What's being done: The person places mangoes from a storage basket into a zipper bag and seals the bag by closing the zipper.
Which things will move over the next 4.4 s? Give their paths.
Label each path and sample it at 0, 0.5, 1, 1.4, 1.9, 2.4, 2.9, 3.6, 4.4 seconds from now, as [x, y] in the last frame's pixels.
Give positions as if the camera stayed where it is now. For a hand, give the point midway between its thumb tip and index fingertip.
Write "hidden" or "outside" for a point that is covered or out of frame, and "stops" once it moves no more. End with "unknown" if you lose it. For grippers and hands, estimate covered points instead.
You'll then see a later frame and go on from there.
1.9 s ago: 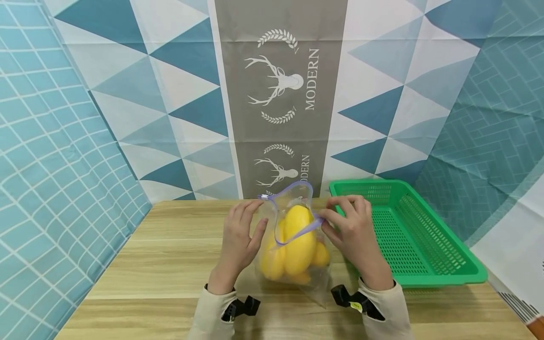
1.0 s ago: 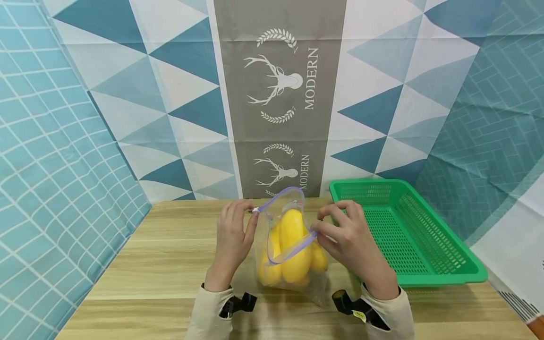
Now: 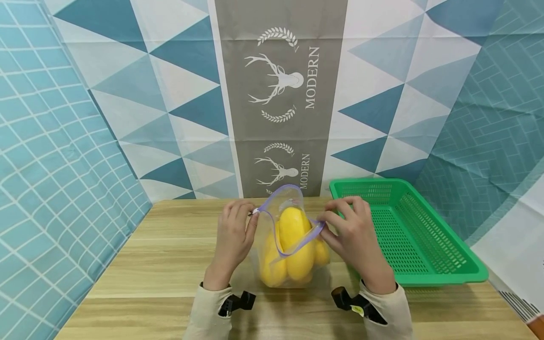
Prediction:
left hand: [251, 213] [244, 210] [241, 210] [239, 210] [236, 210] [234, 210] stops
right hand: [314, 223] [325, 212] [334, 208] [344, 211] [349, 213] [351, 213] [348, 213] [349, 213] [349, 207]

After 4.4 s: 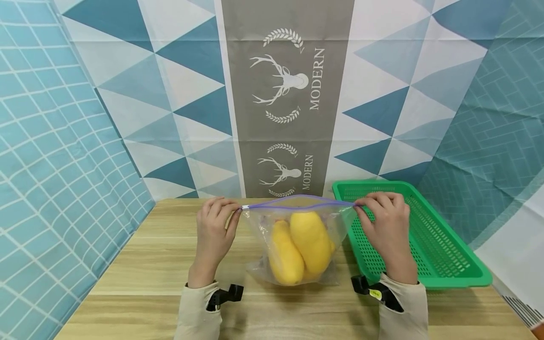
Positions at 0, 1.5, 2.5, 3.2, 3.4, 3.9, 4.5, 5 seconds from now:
left hand: [235, 211] [246, 212] [252, 215] [257, 217] [261, 219] [267, 222] [272, 223] [274, 225]
right hand: [353, 208] [362, 205] [342, 208] [310, 219] [304, 222] [288, 226] [279, 230] [280, 232]

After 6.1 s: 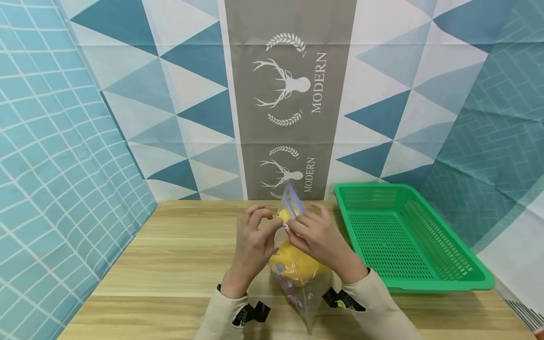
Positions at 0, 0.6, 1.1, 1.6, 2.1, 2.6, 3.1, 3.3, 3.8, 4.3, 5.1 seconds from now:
left hand: [275, 227] [268, 224] [268, 216] [272, 207] [275, 201] [276, 199] [275, 201] [273, 202] [270, 204] [266, 205] [257, 208]
right hand: [285, 231] [280, 226] [280, 218] [285, 209] [289, 204] [290, 203] [288, 206] [288, 207] [292, 209] stops

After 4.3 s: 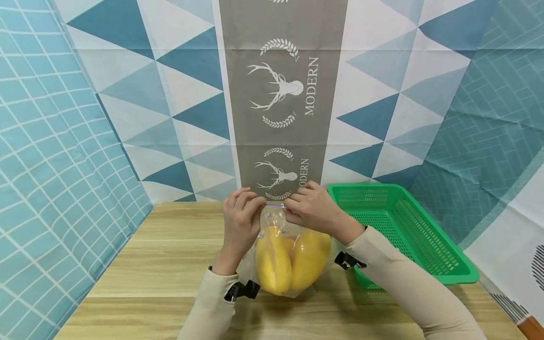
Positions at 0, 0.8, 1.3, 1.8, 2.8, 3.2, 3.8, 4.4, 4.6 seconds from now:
clear zipper bag of mangoes: [291, 253] [290, 253] [289, 253] [287, 253] [285, 253] [283, 252] [281, 250] stops
left hand: [261, 205] [252, 207] [247, 208] [244, 211] [233, 210] [230, 209] [223, 209] [218, 208] [217, 208]
right hand: [287, 209] [287, 211] [288, 212] [292, 215] [301, 217] [305, 217] [308, 217] stops

